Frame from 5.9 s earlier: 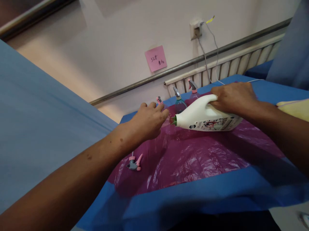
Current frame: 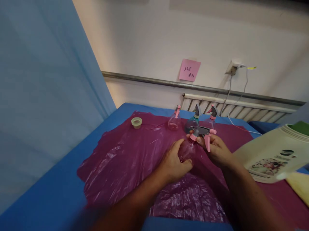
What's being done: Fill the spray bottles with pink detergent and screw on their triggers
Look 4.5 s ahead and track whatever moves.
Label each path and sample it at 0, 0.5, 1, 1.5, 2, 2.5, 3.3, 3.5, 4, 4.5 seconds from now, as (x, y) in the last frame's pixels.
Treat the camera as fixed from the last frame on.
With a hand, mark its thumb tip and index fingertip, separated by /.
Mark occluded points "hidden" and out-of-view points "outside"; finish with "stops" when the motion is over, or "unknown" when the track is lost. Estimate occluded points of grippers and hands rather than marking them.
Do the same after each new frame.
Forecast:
pink and grey spray trigger with tube: (201, 133) (204, 132) (208, 133) (202, 133) (208, 138) (196, 129) (194, 130) (195, 131) (193, 130) (191, 133)
left hand: (191, 162)/(188, 140) (193, 163)/(193, 145) unknown
right hand: (195, 142)/(191, 140) (200, 139)/(193, 137) (203, 141)/(195, 137) (195, 141)/(193, 138) (193, 142)/(195, 139) (195, 139)/(189, 135) (194, 140)/(190, 137) (195, 140)/(189, 137) (192, 140)/(188, 134) (188, 140)/(191, 138)

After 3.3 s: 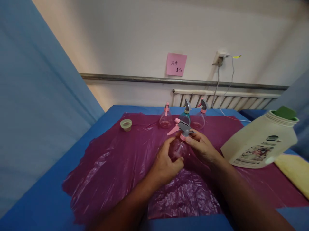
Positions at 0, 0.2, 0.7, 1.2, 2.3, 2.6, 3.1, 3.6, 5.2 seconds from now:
clear pink spray bottle: (179, 150) (179, 149) (179, 147) (181, 146) (186, 149) stops
left hand: (182, 158)/(177, 137) (183, 157)/(177, 136) (181, 153)/(175, 136) (181, 154)/(177, 135) (169, 143)/(169, 142) (175, 148)/(175, 146) unknown
right hand: (183, 139)/(180, 135) (184, 139)/(179, 135) (181, 138)/(178, 132) (178, 139)/(182, 136) (190, 142)/(187, 131) (193, 144)/(191, 135) (196, 144)/(193, 138) (201, 144)/(197, 138) (197, 142)/(199, 165)

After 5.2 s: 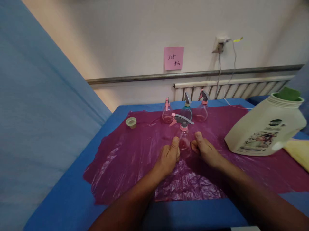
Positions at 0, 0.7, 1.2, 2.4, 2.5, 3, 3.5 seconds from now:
clear pink spray bottle: (184, 143) (182, 141) (183, 137) stops
left hand: (176, 138)/(174, 160) (182, 147)/(171, 132) (189, 140)/(177, 129) (187, 140)/(178, 129) (187, 140)/(178, 129) (186, 140)/(180, 130) (184, 140)/(180, 131)
right hand: (195, 133)/(199, 154) (196, 130)/(198, 130) (179, 129)/(186, 124) (181, 128)/(183, 125) (182, 128)/(182, 125) (180, 129)/(184, 123) (179, 130)/(184, 123)

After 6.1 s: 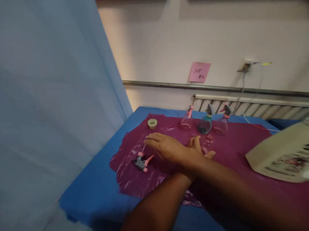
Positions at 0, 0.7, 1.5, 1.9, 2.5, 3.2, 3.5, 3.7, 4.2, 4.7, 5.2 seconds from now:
white detergent jug with green spout: (282, 156) (282, 156) (283, 146) (273, 143) (267, 145) (260, 146) (261, 148) (262, 147) (263, 147) (264, 146) (267, 146)
clear pink spray bottle: (207, 144) (202, 140) (203, 141) (202, 141) (204, 141) (204, 141) stops
left hand: (212, 155)/(200, 136) (206, 145)/(194, 130) (207, 148)/(197, 132) (206, 148)/(195, 131) (207, 148)/(196, 131) (206, 149)/(197, 132) (206, 150)/(198, 133) stops
right hand: (154, 147)/(143, 143) outside (306, 147)/(300, 142) (296, 138)/(294, 136) (285, 133)/(281, 131) (277, 131)/(272, 129) (278, 133)/(272, 129) (278, 133)/(272, 129) (280, 131)/(274, 129) (282, 130)/(276, 129) (282, 129)/(278, 129)

